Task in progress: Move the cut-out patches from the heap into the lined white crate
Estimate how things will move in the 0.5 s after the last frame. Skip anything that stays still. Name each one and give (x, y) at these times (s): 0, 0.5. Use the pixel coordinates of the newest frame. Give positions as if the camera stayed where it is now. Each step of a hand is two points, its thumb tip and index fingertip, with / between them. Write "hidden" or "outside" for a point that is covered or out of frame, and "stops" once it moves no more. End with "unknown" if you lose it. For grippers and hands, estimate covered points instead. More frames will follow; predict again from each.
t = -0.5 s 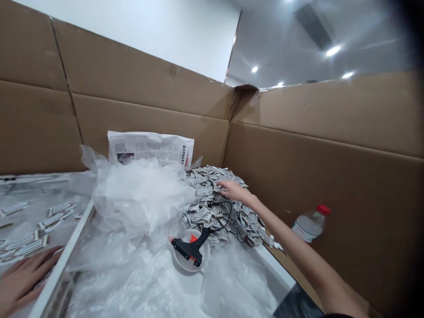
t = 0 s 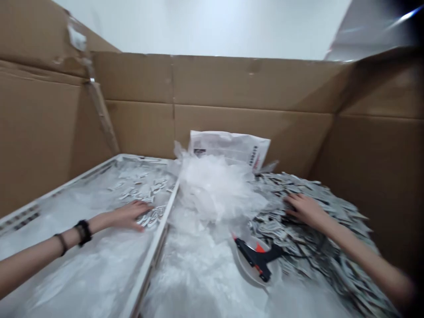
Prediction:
small bunch of cut-out patches: (289, 201) (242, 175)
left hand: (144, 231)/(154, 210) (139, 220)/(147, 202)
right hand: (286, 208)/(283, 204) (249, 176)/(247, 173)

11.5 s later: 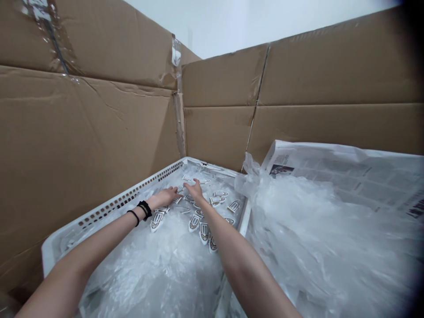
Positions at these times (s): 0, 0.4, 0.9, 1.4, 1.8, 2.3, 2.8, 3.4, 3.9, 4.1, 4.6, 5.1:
single cut-out patch: hidden hidden hidden hidden hidden hidden (190, 192) (191, 193) (192, 195) (192, 195) (191, 194) (189, 180)
left hand: (172, 199)/(182, 199) (172, 193)/(175, 196) (184, 193)/(187, 189) (183, 196)/(182, 194) (183, 200)/(186, 201) (171, 182)/(173, 184) (181, 201)/(186, 200) (188, 199)/(188, 196) (191, 202)/(189, 200) (190, 202)/(189, 200) (190, 198)/(189, 200) (187, 180)/(192, 182)
right hand: (185, 184)/(193, 179) (188, 197)/(184, 193) (193, 196)/(192, 187) (194, 201)/(190, 194) (200, 180)/(202, 176) (191, 194)/(191, 191) (193, 195)/(194, 192) (196, 196)/(194, 192) (197, 194)/(194, 192) (195, 196)/(194, 193) (193, 194)/(195, 187) (188, 184)/(190, 176)

